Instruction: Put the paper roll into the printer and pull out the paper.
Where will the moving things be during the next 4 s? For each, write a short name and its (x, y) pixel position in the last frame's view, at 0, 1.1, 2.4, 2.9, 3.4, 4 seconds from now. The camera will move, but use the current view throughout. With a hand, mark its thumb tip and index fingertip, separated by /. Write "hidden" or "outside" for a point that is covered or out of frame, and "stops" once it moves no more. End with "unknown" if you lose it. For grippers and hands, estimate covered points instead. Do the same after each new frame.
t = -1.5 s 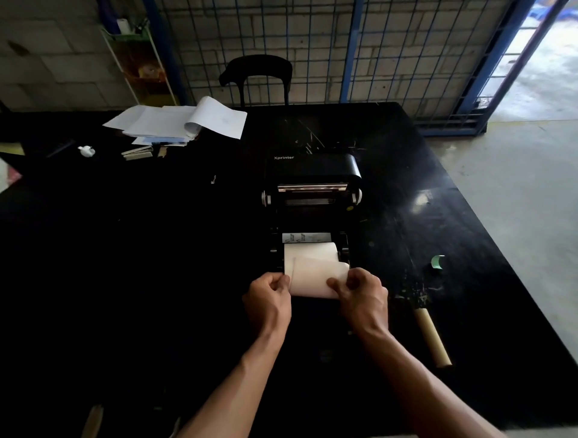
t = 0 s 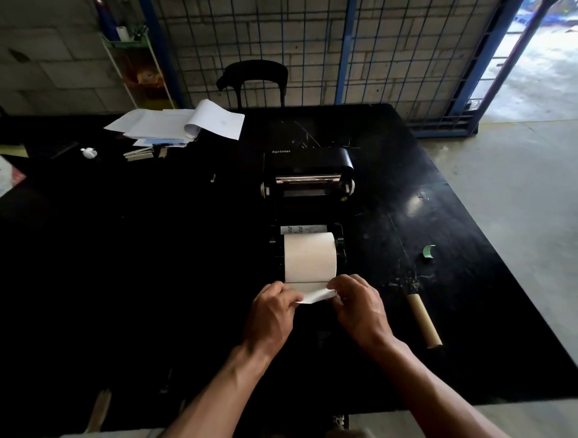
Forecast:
left hand: (295, 304)/(302, 298) (289, 290)/(297, 291) (303, 317)/(301, 302) (303, 318)/(302, 302) (292, 321)/(297, 320) (293, 336)/(301, 322)
right hand: (334, 299)/(327, 291) (334, 295)/(326, 292) (329, 312)/(322, 297) (325, 316)/(322, 309) (328, 329)/(323, 315) (332, 337)/(317, 317)

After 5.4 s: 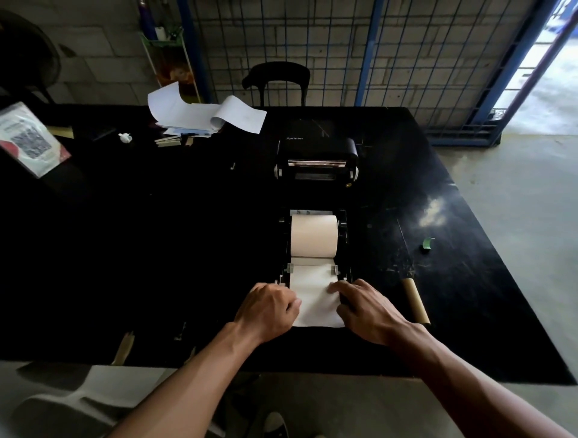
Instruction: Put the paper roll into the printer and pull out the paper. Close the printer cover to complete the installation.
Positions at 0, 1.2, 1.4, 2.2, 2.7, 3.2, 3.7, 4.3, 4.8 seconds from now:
white paper roll: (314, 250) (310, 328) stops
black printer cover: (316, 161) (316, 161) (317, 158) (322, 188) (317, 239) stops
left hand: (297, 300)/(287, 311) (300, 200)/(298, 198) (282, 134)/(281, 130) (283, 173)/(280, 192) (280, 245)/(277, 266) (278, 267)/(274, 281) stops
right hand: (340, 306)/(327, 288) (332, 229)/(342, 233) (348, 152)/(357, 156) (349, 178)/(349, 196) (344, 249)/(347, 271) (353, 271)/(351, 275) stops

